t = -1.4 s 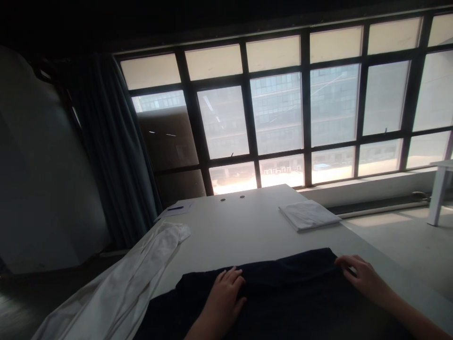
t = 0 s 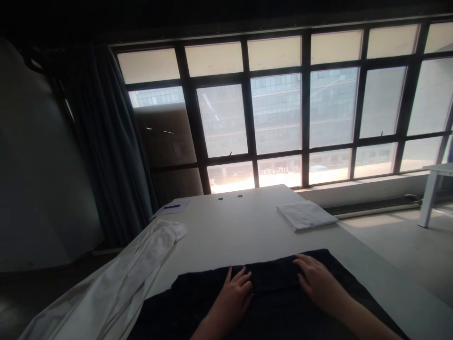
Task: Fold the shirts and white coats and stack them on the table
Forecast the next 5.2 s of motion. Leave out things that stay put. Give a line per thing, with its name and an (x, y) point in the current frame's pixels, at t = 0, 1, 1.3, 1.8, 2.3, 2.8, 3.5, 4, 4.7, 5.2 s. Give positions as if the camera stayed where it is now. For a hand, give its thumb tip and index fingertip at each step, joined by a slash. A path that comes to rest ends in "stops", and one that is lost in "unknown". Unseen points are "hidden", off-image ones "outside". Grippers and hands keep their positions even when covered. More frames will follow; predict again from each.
dark navy shirt: (273, 302) (270, 304) (264, 301) (262, 301) (268, 301) (279, 299) (282, 300) (281, 297) stops
left hand: (251, 296)/(254, 295) (244, 292)/(248, 291) (192, 266)/(194, 266) (181, 275)/(181, 277) (191, 278)/(191, 277) (190, 273)/(194, 273) (190, 270)/(194, 272) (212, 276)/(220, 273) (222, 291)/(218, 267) (185, 298)/(181, 280)
right hand: (300, 274)/(293, 263) (307, 259)/(307, 247) (319, 250)/(326, 252) (327, 248)/(330, 253) (318, 252)/(315, 245) (211, 308)/(209, 296) (211, 296)/(207, 298) (220, 292)/(214, 289) (270, 271)/(271, 255) (304, 262)/(305, 248)

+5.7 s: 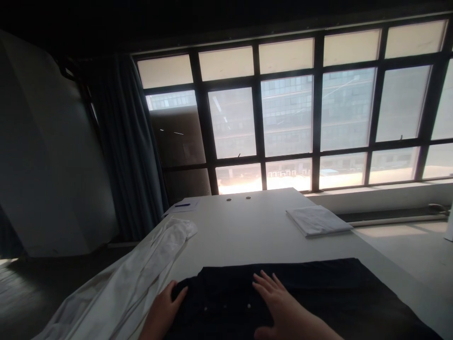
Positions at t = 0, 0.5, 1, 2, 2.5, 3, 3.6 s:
dark navy shirt: (287, 304) (291, 303) (311, 300) stops
right hand: (260, 336)/(253, 282) (264, 336)/(255, 285) (267, 279)/(261, 268) (250, 262)/(247, 251) (253, 258)/(256, 267) (257, 262)/(261, 268) (227, 311)/(229, 275)

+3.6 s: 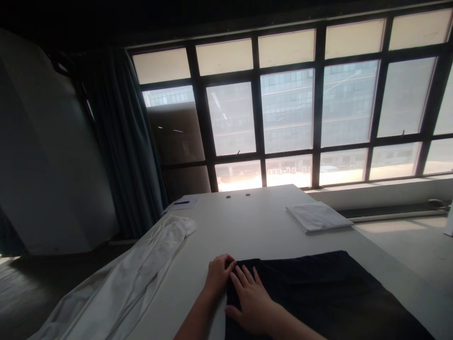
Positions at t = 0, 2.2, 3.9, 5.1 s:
left hand: (234, 262)/(234, 264) outside (229, 256)/(229, 260) (234, 256)/(237, 261)
right hand: (226, 309)/(228, 273) outside outside (275, 267)/(276, 270)

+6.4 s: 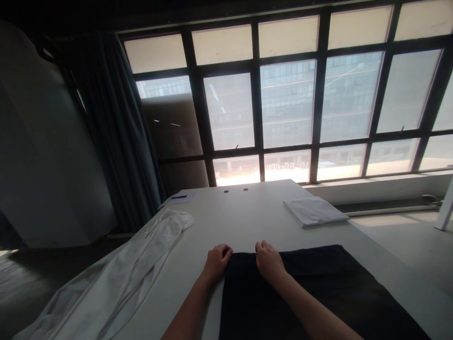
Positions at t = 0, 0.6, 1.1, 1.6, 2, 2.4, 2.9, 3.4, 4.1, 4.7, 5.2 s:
dark navy shirt: (308, 295) (311, 305) (306, 306) (308, 303) (308, 302) (308, 303) (281, 299) (270, 301) (271, 302) (275, 301) (283, 289)
left hand: (231, 250)/(232, 254) (232, 252)/(229, 259) (233, 254)/(232, 258) outside/(251, 305) outside/(249, 302) outside/(250, 301) (227, 331)/(230, 300) (228, 337)/(238, 297) outside/(239, 297) (246, 321)/(249, 286) (283, 314)/(273, 259)
right hand: (259, 256)/(257, 253) (248, 272)/(250, 272) outside outside outside outside/(258, 303) (297, 266)/(297, 267) (316, 256)/(323, 258) (315, 263)/(309, 257) (326, 268)/(310, 246) (323, 242)/(309, 224)

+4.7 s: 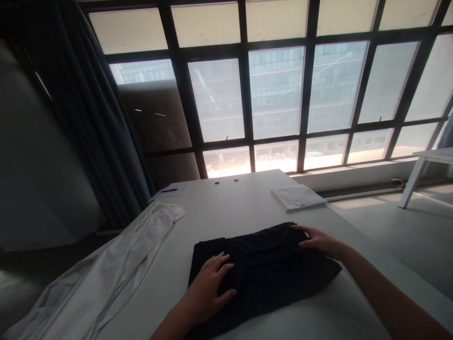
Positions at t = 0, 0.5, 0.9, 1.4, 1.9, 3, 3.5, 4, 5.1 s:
dark navy shirt: (258, 274) (265, 264) (262, 272) (249, 276) (249, 277) (253, 277) (252, 270) stops
left hand: (233, 292)/(235, 264) (265, 283)/(258, 240) (271, 258)/(268, 234) (221, 231)/(224, 236) (224, 240)/(223, 234) (224, 237)/(223, 240) (223, 236)/(223, 241) (222, 238)/(223, 241) (245, 258)/(245, 239)
right hand: (301, 244)/(290, 227) (299, 222)/(289, 208) (262, 222)/(258, 204) (222, 279)/(216, 252) (233, 257)/(228, 244) (264, 230)/(265, 232) (224, 325)/(229, 300) (228, 332)/(234, 327) unknown

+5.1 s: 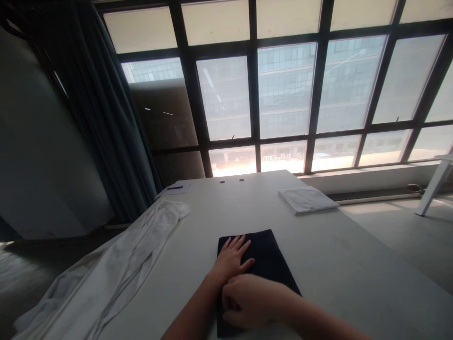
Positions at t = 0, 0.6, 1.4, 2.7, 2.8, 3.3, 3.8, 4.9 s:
dark navy shirt: (256, 272) (244, 267) (242, 246) (237, 231) (238, 226) (256, 280) (255, 279) (248, 224)
left hand: (251, 261)/(251, 240) (246, 252)/(245, 236) (257, 268)/(250, 242) (215, 233)/(215, 233) (214, 226)/(213, 229) (220, 228)/(218, 222) (247, 312)/(249, 255) (237, 244)/(243, 237)

